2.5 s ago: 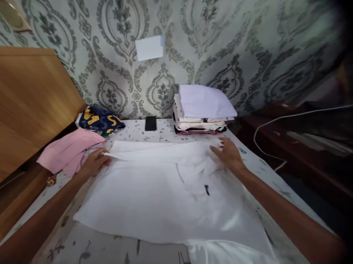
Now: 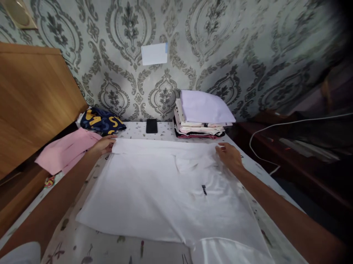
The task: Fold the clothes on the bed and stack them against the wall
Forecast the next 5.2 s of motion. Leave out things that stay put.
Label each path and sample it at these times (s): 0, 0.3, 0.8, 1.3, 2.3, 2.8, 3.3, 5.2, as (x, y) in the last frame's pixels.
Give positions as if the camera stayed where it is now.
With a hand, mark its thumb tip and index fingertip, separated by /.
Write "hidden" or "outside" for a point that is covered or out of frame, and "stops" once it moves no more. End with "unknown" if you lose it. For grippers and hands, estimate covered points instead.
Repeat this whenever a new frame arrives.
white T-shirt: (165, 191) (163, 192) (165, 199) (161, 196) (161, 183) (161, 184) (176, 193) (163, 195)
left hand: (118, 141)/(118, 136) (117, 151)/(117, 141) (148, 160)/(150, 159) (186, 169)/(191, 173) (200, 178)/(203, 182) (217, 181)/(217, 184) (185, 160)/(182, 151) (93, 231)/(102, 230)
right hand: (216, 146)/(216, 145) (197, 168)/(194, 160) (205, 171)/(200, 170) (213, 180)/(213, 165) (221, 150)/(216, 144) (219, 144)/(216, 144) (192, 160)/(193, 150) outside

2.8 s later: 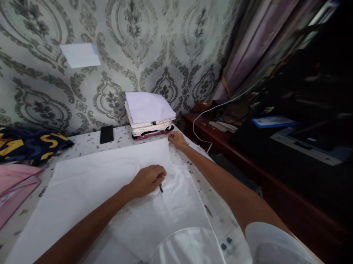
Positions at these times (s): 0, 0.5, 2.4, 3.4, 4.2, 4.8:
white T-shirt: (119, 199) (136, 202) (114, 215) (106, 205) (108, 188) (114, 183)
left hand: (164, 177)/(165, 179) (138, 165)/(137, 155) outside unknown
right hand: (169, 138)/(167, 138) (147, 161)/(148, 151) outside (189, 201)/(187, 198) (181, 183)/(191, 189) (185, 175)/(183, 172)

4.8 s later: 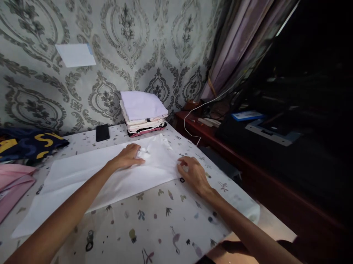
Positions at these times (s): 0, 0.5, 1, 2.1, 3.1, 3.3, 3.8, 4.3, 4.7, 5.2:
white T-shirt: (113, 175) (117, 173) (118, 172) (117, 170) (117, 168) (117, 169) (111, 171) (115, 172) (122, 168) (119, 170)
left hand: (143, 161)/(141, 151) (134, 152)/(136, 148) (130, 152)/(131, 150) (149, 137)/(150, 137) (150, 136)/(149, 134) (151, 137)/(150, 136) (148, 137)/(147, 138) (132, 145)/(134, 143) (110, 169)/(111, 167) (55, 185)/(53, 190)
right hand: (177, 163)/(176, 161) (153, 147)/(148, 140) (154, 142)/(157, 141) (181, 166)/(182, 171) (184, 164)/(183, 162) (186, 167)/(184, 164) (151, 145)/(149, 143) (149, 147)/(150, 140) (150, 147)/(151, 141) (135, 157)/(136, 148)

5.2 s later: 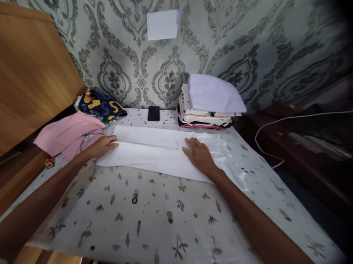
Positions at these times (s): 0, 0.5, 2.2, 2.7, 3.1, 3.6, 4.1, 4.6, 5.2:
white T-shirt: (165, 154) (168, 153) (166, 154) (159, 152) (162, 153) (171, 154) (172, 152) (172, 157) (168, 154)
left hand: (119, 145)/(115, 147) (112, 148)/(111, 142) (108, 150)/(107, 147) (109, 146)/(107, 143) (110, 153)/(109, 150) (115, 136)/(111, 136) (116, 129)/(116, 129) (106, 140)/(105, 139) (108, 148)/(110, 143)
right hand: (184, 148)/(186, 140) (184, 148)/(185, 140) (172, 182)/(166, 181) (209, 169)/(211, 157) (207, 168)/(205, 159) (157, 168)/(153, 165) (131, 157)/(127, 154) (118, 146)/(116, 146) (110, 141)/(110, 141)

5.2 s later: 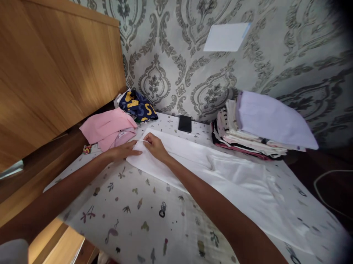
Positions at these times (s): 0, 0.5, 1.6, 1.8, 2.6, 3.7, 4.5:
white T-shirt: (207, 175) (209, 176) (204, 173) (204, 173) (212, 175) (231, 184) (237, 186)
left hand: (143, 151)/(143, 144) (135, 154)/(136, 146) (147, 138)/(139, 139) (149, 138)/(140, 142) (165, 135)/(162, 132) (212, 169)/(205, 156) (217, 201)/(213, 204)
right hand: (144, 143)/(144, 143) (147, 144)/(142, 140) (165, 155)/(168, 147) (165, 155)/(167, 147) (190, 142)/(181, 139) unknown

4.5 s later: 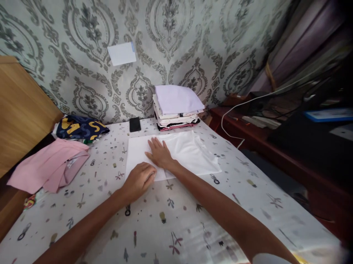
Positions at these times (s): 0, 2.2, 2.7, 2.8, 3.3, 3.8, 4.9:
white T-shirt: (171, 155) (191, 152) (192, 152) (192, 152) (192, 153) (194, 152) (189, 154)
left hand: (156, 174)/(158, 178) (196, 146)/(190, 135) (199, 144)/(192, 135) (200, 145)/(192, 136) (203, 156)/(197, 146) (196, 173)/(194, 176) (191, 147)/(189, 139)

